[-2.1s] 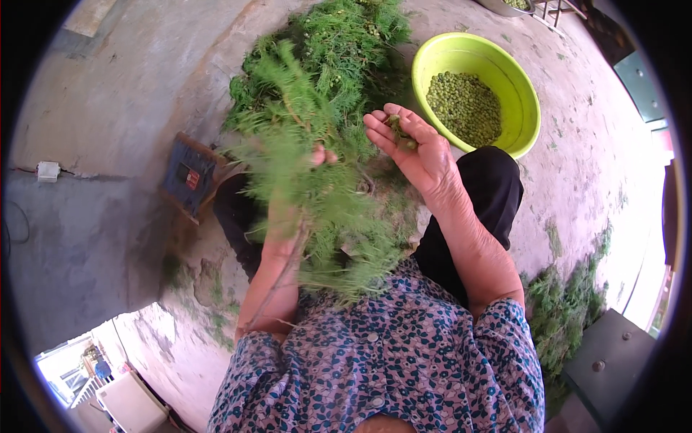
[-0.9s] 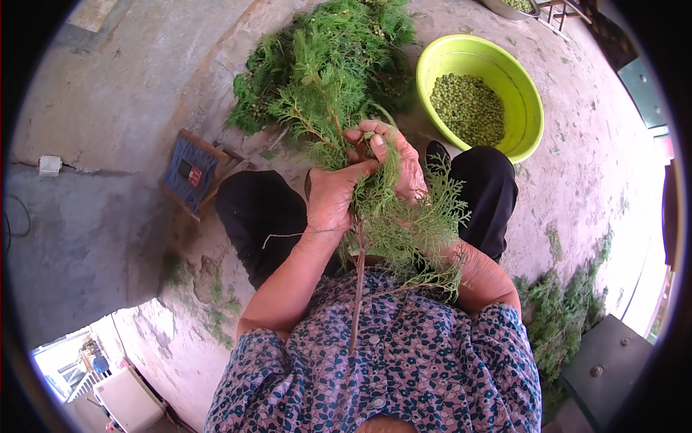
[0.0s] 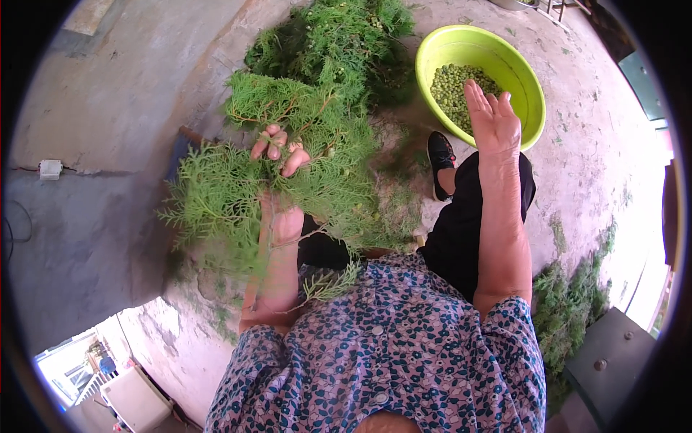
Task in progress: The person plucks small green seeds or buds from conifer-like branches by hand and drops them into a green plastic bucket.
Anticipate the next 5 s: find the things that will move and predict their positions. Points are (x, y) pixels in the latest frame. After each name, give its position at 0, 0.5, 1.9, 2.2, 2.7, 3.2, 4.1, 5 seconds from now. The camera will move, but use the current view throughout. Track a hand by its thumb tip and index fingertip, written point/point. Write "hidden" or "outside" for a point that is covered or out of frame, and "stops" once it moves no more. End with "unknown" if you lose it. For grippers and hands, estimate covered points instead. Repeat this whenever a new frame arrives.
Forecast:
green conifer branch: (279, 168) (280, 171) (283, 168) (264, 172) (268, 172) (257, 174) (253, 184) (272, 178)
left hand: (255, 140)/(263, 137) (265, 133)/(276, 130) (282, 143)/(293, 134) (234, 140)/(249, 125) (242, 138)/(255, 128) (226, 139)/(234, 126) (218, 147)/(228, 137) (229, 142)/(232, 140)
right hand: (506, 93)/(485, 92) (339, 168)/(336, 151) (395, 109)/(392, 107) (365, 152)/(358, 151) (332, 167)/(335, 169) (385, 133)/(380, 138) (333, 192)/(336, 193) (357, 164)/(366, 180)

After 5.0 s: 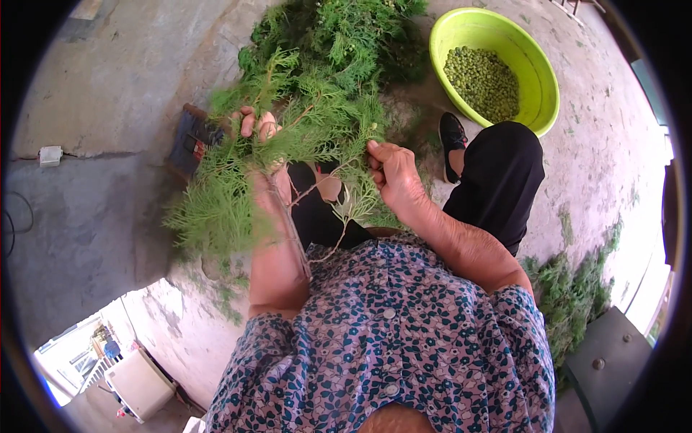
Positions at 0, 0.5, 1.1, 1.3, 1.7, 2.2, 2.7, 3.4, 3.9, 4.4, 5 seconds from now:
green conifer branch: (281, 152) (323, 132) (329, 135) (333, 134) (333, 140) (340, 145) (346, 141) (321, 138) (323, 139) (322, 138) (339, 142)
left hand: (236, 115)/(239, 112) (325, 113)/(320, 97) (337, 114)/(338, 106) (341, 108)/(342, 100) (334, 116)/(340, 107) (357, 125)/(350, 115) (359, 120)/(352, 103) (322, 108)/(322, 107) (324, 109)/(322, 107) (319, 105)/(321, 108) (360, 131)/(356, 117)
right hand: (371, 140)/(380, 156) (355, 120)/(354, 119) (358, 115)/(349, 128) (361, 113)/(356, 118) (355, 120)/(359, 111) (374, 106)/(370, 121) (356, 109)/(359, 103) (397, 96)/(391, 96) (356, 150)/(348, 131) (360, 154)/(360, 141) (365, 118)/(366, 113)

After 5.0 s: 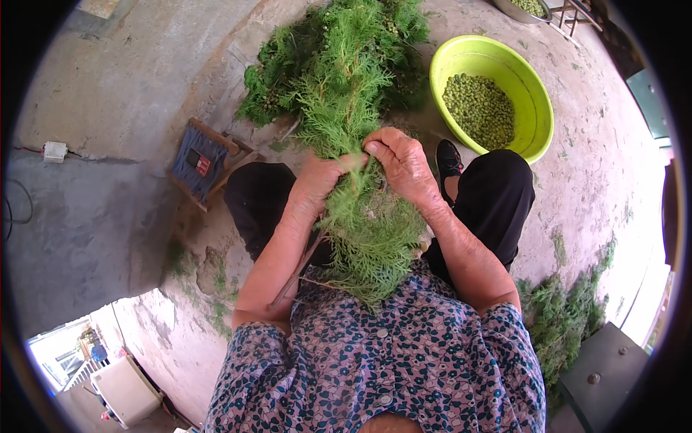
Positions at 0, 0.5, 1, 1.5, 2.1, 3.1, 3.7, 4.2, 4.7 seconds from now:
green conifer branch: (344, 168) (302, 172) (287, 168) (280, 170) (307, 167) (334, 174) (336, 177) stops
left hand: (364, 158)/(360, 144) (315, 129)/(336, 135) (268, 131)/(281, 132) (261, 130)/(276, 133) (299, 137)/(319, 134) (352, 149)/(352, 148) (345, 157)/(351, 152) (347, 158)/(354, 156) (359, 151)/(363, 147)
right hand: (369, 146)/(370, 141) (418, 113)/(407, 115) (502, 103)/(482, 97) (353, 167)/(357, 158) (368, 148)/(375, 141) (392, 124)/(388, 117) (378, 154)/(370, 134) (366, 159)/(362, 146) (375, 139)/(372, 140)

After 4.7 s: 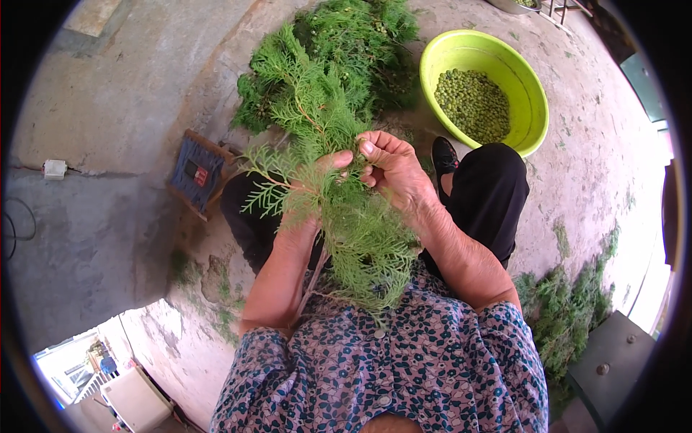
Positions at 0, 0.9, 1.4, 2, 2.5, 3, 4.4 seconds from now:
green conifer branch: (330, 182) (334, 178) (305, 181) (328, 176) (333, 176) (321, 177) (324, 125)
left hand: (347, 155)/(352, 151) (342, 154)/(352, 157) (324, 153)/(339, 143) (323, 162)/(345, 153) (337, 159)/(350, 150) (327, 155)/(336, 149) (320, 91)/(316, 88)
right hand: (363, 142)/(360, 143) (370, 142)/(360, 144) (380, 129)/(375, 129) (353, 154)/(352, 151) (355, 151)/(353, 149) (374, 135)/(370, 133) (423, 87)/(414, 77)

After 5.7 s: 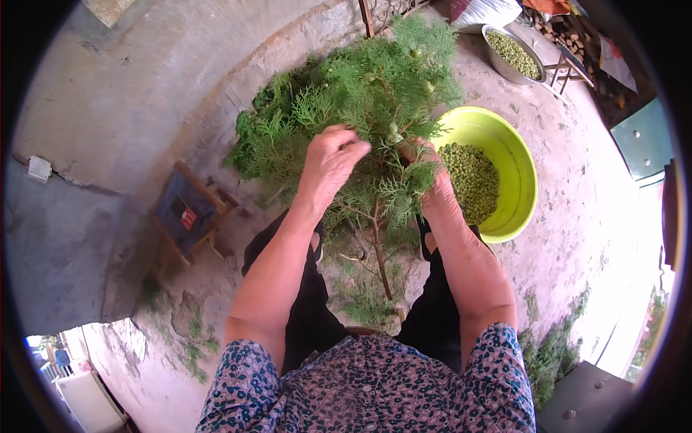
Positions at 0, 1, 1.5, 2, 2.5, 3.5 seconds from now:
green conifer branch: (373, 135) (340, 141) (342, 143) (336, 150) (340, 152) (351, 148)
left hand: (369, 147)/(361, 148) (376, 152)/(373, 141) (376, 151)/(375, 145) (370, 164)/(374, 162) (367, 160)/(369, 155) (381, 170)/(377, 160)
right hand: (416, 146)/(414, 138) (379, 146)/(384, 143) (396, 136)/(387, 146) (373, 150)/(374, 150) (394, 138)/(385, 150) (417, 122)/(415, 139)

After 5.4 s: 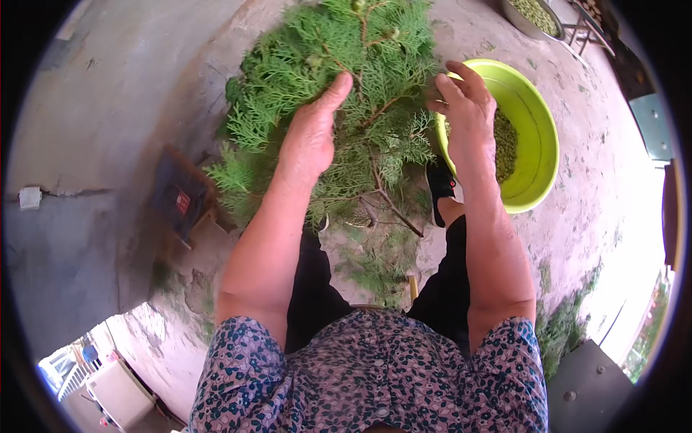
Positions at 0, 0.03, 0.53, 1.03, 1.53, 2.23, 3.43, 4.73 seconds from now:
green conifer branch: (341, 114) (342, 115) (349, 100) (402, 81) (376, 82) (388, 76) (357, 87) (286, 88)
left hand: (355, 78)/(346, 77) (354, 76)/(342, 77) (361, 85)/(355, 75) (298, 121)/(293, 118) (304, 111)/(312, 89) (277, 86)/(277, 80) (344, 84)/(344, 76) (245, 70)/(255, 72)
right hand: (437, 75)/(437, 69) (441, 74)/(442, 69) (365, 136)/(370, 126) (430, 88)/(432, 77) (410, 89)/(422, 79) (437, 71)/(444, 66) (363, 117)/(366, 105) (399, 115)/(400, 106)

